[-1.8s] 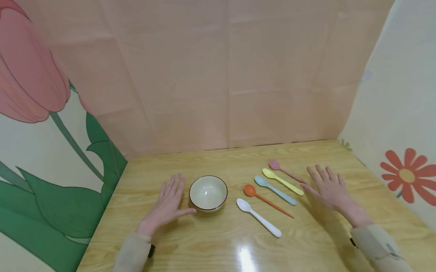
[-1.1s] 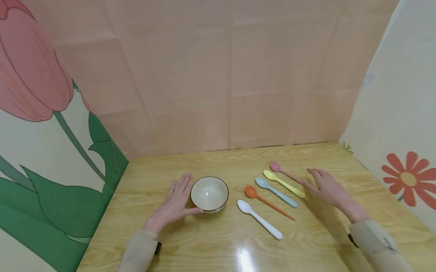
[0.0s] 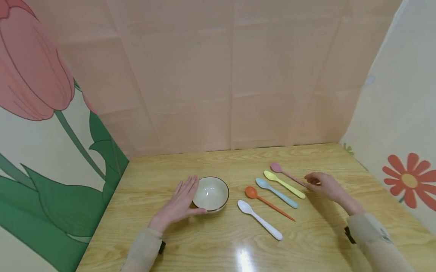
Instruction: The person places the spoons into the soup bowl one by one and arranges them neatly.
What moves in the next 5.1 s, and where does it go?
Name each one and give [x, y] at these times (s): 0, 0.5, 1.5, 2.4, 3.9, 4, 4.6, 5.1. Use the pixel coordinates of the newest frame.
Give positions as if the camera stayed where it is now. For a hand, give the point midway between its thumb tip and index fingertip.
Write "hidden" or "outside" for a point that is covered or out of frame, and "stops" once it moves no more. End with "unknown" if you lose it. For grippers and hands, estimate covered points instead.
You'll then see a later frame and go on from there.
pink spoon: [286, 175] [286, 175] [286, 174] [286, 174] [281, 169] [281, 169] [274, 167] [268, 169]
right hand: [314, 182] [313, 183] [310, 184] [310, 183] [307, 177] [306, 176] [299, 174] [295, 174]

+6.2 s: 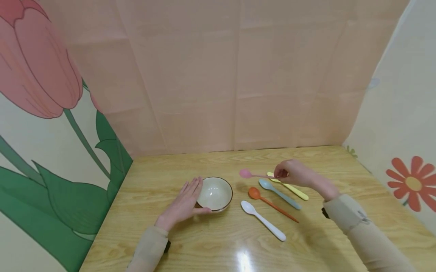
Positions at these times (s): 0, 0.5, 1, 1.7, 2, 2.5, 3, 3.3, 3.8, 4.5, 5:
pink spoon: [258, 176] [253, 178] [248, 179] [238, 183] [235, 184] [231, 189] [227, 193] [226, 195] [223, 198] stops
right hand: [285, 179] [280, 180] [273, 180] [265, 181] [262, 183] [260, 187] [256, 190] [254, 191] [250, 194] [244, 197] [243, 198]

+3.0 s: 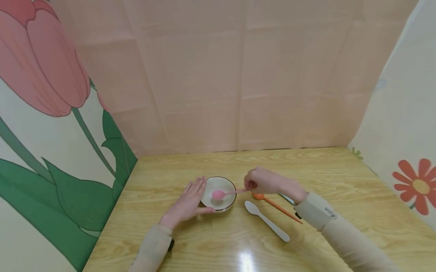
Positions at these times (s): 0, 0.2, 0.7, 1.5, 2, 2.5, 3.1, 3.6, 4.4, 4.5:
right hand: [259, 190] [257, 191] [253, 194] [248, 197] [246, 198] [254, 191] [268, 185] [277, 186] [293, 186] [294, 186]

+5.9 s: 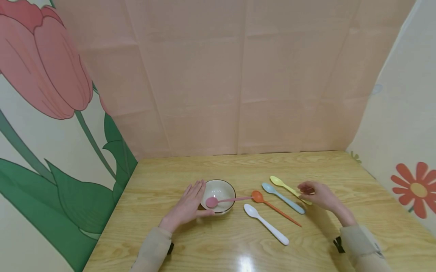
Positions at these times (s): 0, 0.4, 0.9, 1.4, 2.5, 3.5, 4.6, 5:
yellow spoon: [290, 190] [290, 190] [290, 190] [291, 191] [291, 190] [286, 183] [275, 179] [274, 178]
right hand: [307, 193] [308, 195] [308, 197] [308, 198] [311, 198] [309, 188] [301, 181] [296, 180]

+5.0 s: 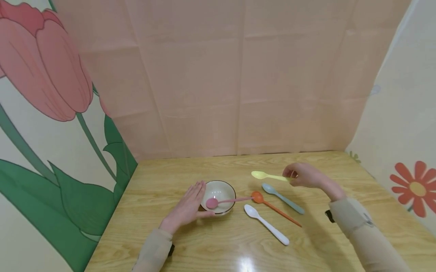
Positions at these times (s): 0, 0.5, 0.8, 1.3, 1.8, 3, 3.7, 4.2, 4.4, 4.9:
yellow spoon: [272, 177] [266, 176] [263, 176] [257, 175] [252, 176] [241, 180] [235, 185] [231, 188] [230, 190] [229, 191]
right hand: [296, 180] [290, 178] [287, 177] [281, 177] [277, 177] [264, 178] [257, 181] [254, 185] [253, 186] [251, 187]

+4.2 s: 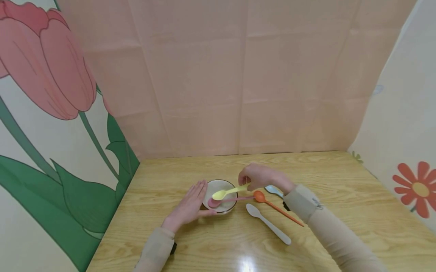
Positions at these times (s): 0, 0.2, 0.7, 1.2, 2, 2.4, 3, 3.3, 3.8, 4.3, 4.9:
right hand: [255, 187] [254, 188] [251, 190] [250, 192] [253, 189] [259, 186] [270, 182] [276, 183] [283, 184] [290, 188] [294, 191]

